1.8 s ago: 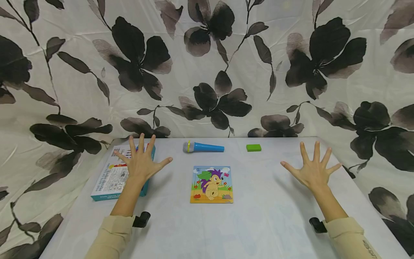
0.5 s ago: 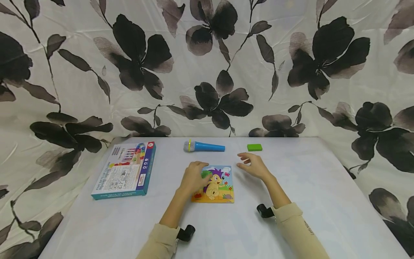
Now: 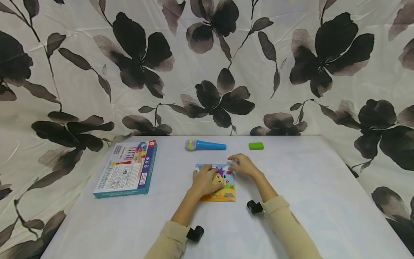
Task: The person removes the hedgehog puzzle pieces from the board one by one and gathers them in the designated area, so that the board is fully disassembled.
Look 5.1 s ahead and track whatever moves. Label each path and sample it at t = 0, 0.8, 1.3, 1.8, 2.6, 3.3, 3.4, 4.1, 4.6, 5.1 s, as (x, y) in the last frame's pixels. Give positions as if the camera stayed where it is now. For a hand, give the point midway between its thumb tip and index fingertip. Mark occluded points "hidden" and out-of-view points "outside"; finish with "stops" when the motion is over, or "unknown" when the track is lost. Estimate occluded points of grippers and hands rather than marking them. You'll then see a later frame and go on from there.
corner puzzle piece with pink butterfly: (227, 170) (227, 170) (227, 170) (227, 170) (227, 170) (227, 170) (227, 170) (227, 170) (226, 170) (236, 167)
right hand: (222, 163) (221, 168) (222, 170) (222, 171) (223, 171) (222, 171) (222, 171) (222, 171) (221, 167) (235, 162)

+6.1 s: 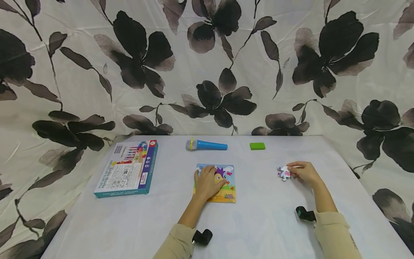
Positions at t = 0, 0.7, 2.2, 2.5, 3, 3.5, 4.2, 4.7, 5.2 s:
left hand: (215, 173) (215, 173) (215, 180) (214, 183) stops
right hand: (281, 166) (281, 168) (242, 159) (221, 161) (209, 168) stops

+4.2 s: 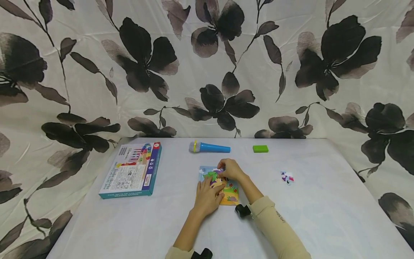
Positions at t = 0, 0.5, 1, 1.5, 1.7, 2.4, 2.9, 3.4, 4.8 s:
edge puzzle piece with purple spikes: (217, 172) (217, 172) (216, 173) (218, 171) (230, 170) (274, 168) (272, 170) (271, 173) hidden
right hand: (211, 172) (211, 171) (211, 172) (216, 167) (227, 167) (271, 164) (269, 167) (268, 170) (250, 165)

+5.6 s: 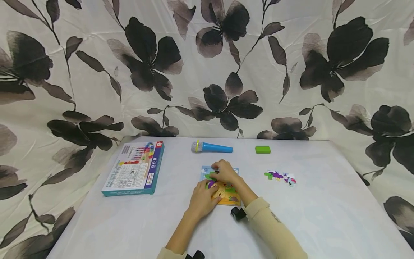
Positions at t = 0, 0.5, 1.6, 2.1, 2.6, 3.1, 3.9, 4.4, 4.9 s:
corner puzzle piece with sky and green leaf: (207, 172) (207, 172) (215, 168) (238, 169) (255, 170) (257, 172) (258, 174) stops
right hand: (205, 171) (205, 173) (212, 164) (234, 163) (250, 164) (252, 168) (253, 169) (253, 170) (250, 165)

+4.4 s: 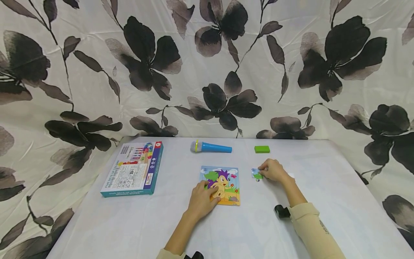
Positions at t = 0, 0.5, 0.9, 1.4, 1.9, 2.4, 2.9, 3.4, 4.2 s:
left hand: (214, 192) (214, 191) (219, 191) (220, 192) (221, 193) (219, 194) (222, 194) (224, 195) unknown
right hand: (252, 170) (249, 164) (230, 172) (223, 181) (223, 183) (224, 184) (224, 185) (225, 182) (227, 180)

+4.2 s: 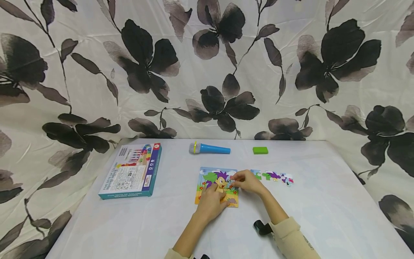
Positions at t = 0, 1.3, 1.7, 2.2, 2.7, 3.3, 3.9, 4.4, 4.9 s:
edge puzzle piece with hedgehog face and flowers: (227, 183) (286, 191) (292, 194) (290, 192) stops
right hand: (225, 182) (284, 184) (290, 188) (288, 187) (287, 186) (280, 179) (237, 174) (214, 176) (210, 180)

